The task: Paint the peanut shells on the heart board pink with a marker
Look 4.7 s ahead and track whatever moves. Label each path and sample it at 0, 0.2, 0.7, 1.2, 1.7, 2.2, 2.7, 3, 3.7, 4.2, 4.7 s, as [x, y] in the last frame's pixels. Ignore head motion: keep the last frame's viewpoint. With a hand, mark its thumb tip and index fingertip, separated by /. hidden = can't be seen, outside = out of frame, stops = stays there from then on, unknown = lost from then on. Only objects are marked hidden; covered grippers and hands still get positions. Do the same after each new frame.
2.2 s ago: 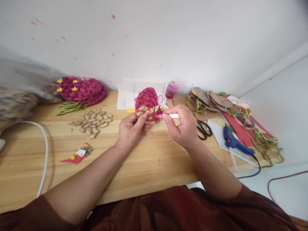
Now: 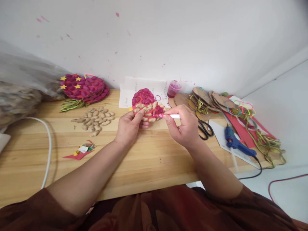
white marker with pink tip: [169, 116] [173, 113] [172, 114] [175, 113] stops
right hand: [167, 116]/[166, 117] [171, 113]/[171, 114] [171, 114]/[170, 113] [172, 114]/[172, 113] stops

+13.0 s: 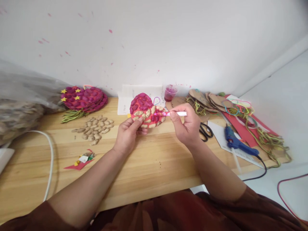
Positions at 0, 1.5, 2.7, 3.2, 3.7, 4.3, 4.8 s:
white marker with pink tip: [173, 114] [177, 84] [185, 89] [164, 121] [162, 123] stops
right hand: [172, 113]/[171, 113] [173, 82]/[176, 86] [186, 84]/[187, 88] [160, 120]/[161, 120] [159, 123]/[159, 122] stops

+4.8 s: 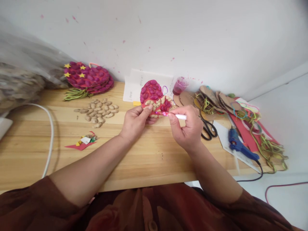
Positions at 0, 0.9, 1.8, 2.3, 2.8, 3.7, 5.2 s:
right hand: [170, 114]/[171, 115] [171, 115]/[171, 115] [172, 115]/[172, 116] [173, 114]/[173, 114] [177, 112]/[177, 112] [175, 113]/[175, 114] [173, 113]/[173, 112]

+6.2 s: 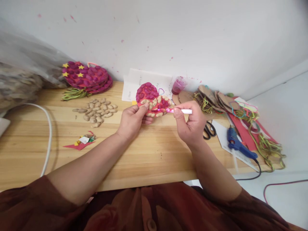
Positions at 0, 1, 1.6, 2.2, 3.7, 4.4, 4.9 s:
left hand: [152, 102]/[148, 111] [152, 103]/[147, 110] [153, 104]/[150, 109] [153, 104]/[151, 109] [156, 105]/[153, 109] stops

